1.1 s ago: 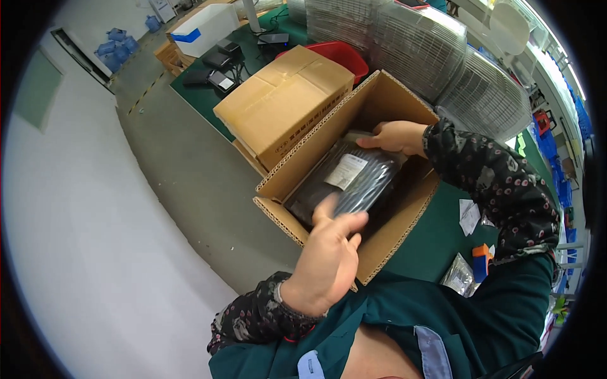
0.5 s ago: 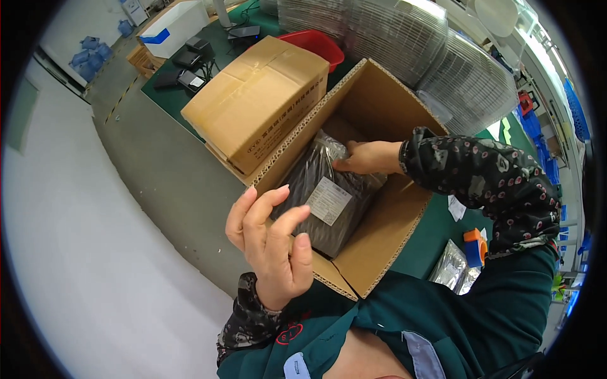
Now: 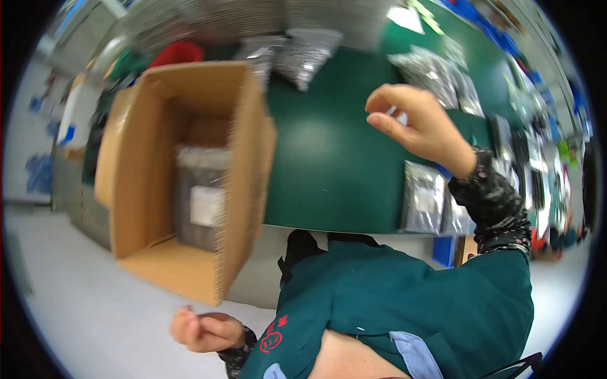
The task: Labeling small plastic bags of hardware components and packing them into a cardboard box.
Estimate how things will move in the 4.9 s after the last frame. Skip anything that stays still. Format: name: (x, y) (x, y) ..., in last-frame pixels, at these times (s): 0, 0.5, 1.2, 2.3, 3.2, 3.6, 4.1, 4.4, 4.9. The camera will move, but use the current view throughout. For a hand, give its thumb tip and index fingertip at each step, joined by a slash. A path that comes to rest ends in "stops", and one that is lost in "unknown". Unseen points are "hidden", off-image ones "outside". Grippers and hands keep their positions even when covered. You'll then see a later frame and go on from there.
labeled plastic bag of dark rods: (423, 197) (418, 205) (372, 228) (199, 185) (189, 195) stops
labeled plastic bag of dark rods: (457, 212) (457, 212) (457, 212) (457, 212) (457, 212) (450, 210) (425, 207) (424, 211) (367, 231)
left hand: (202, 314)/(189, 311) (380, 257)/(377, 254) (365, 243)/(362, 230) (180, 255)/(195, 220) (215, 278)/(211, 272) (325, 246)/(324, 240) (370, 254)/(368, 249) (378, 254)/(377, 252) (359, 244)/(355, 236)
right hand: (372, 128)/(378, 118) (413, 200)/(420, 168) (389, 203)/(403, 209) (190, 154)/(221, 128) (422, 128)/(425, 122) (462, 204)/(468, 209) (450, 202)/(457, 207) (437, 187)/(445, 190) (392, 212)/(400, 216)

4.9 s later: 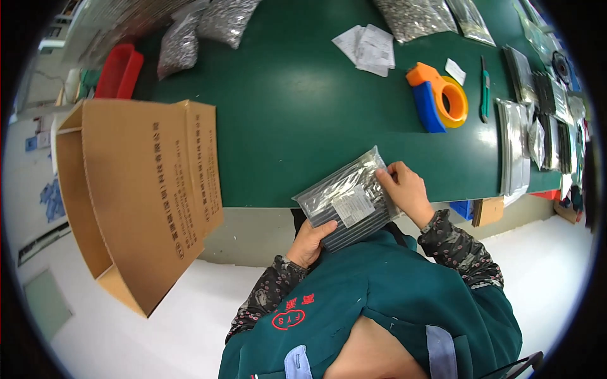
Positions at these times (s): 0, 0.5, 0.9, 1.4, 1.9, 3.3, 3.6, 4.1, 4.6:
labeled plastic bag of dark rods: (347, 201) (246, 246) (85, 251) (149, 196) (125, 182) stops
open cardboard box: (138, 199) (138, 199) (138, 199) (138, 199) (121, 203) (137, 185) (139, 180) (131, 180) (131, 180)
left hand: (334, 221)/(335, 207) (242, 306)/(241, 244) (104, 290)/(102, 251) (106, 353)/(84, 337) (138, 301)/(131, 265) (177, 201)/(144, 157) (177, 198)/(143, 154) (131, 319)/(104, 301) outside
right hand: (378, 175)/(391, 177) (318, 130)/(313, 107) (71, 169)/(98, 140) (133, 167)/(158, 132) (66, 130)/(61, 104) (80, 119)/(69, 103) (107, 113)/(87, 86) (120, 151)/(95, 87) (289, 172)/(290, 164)

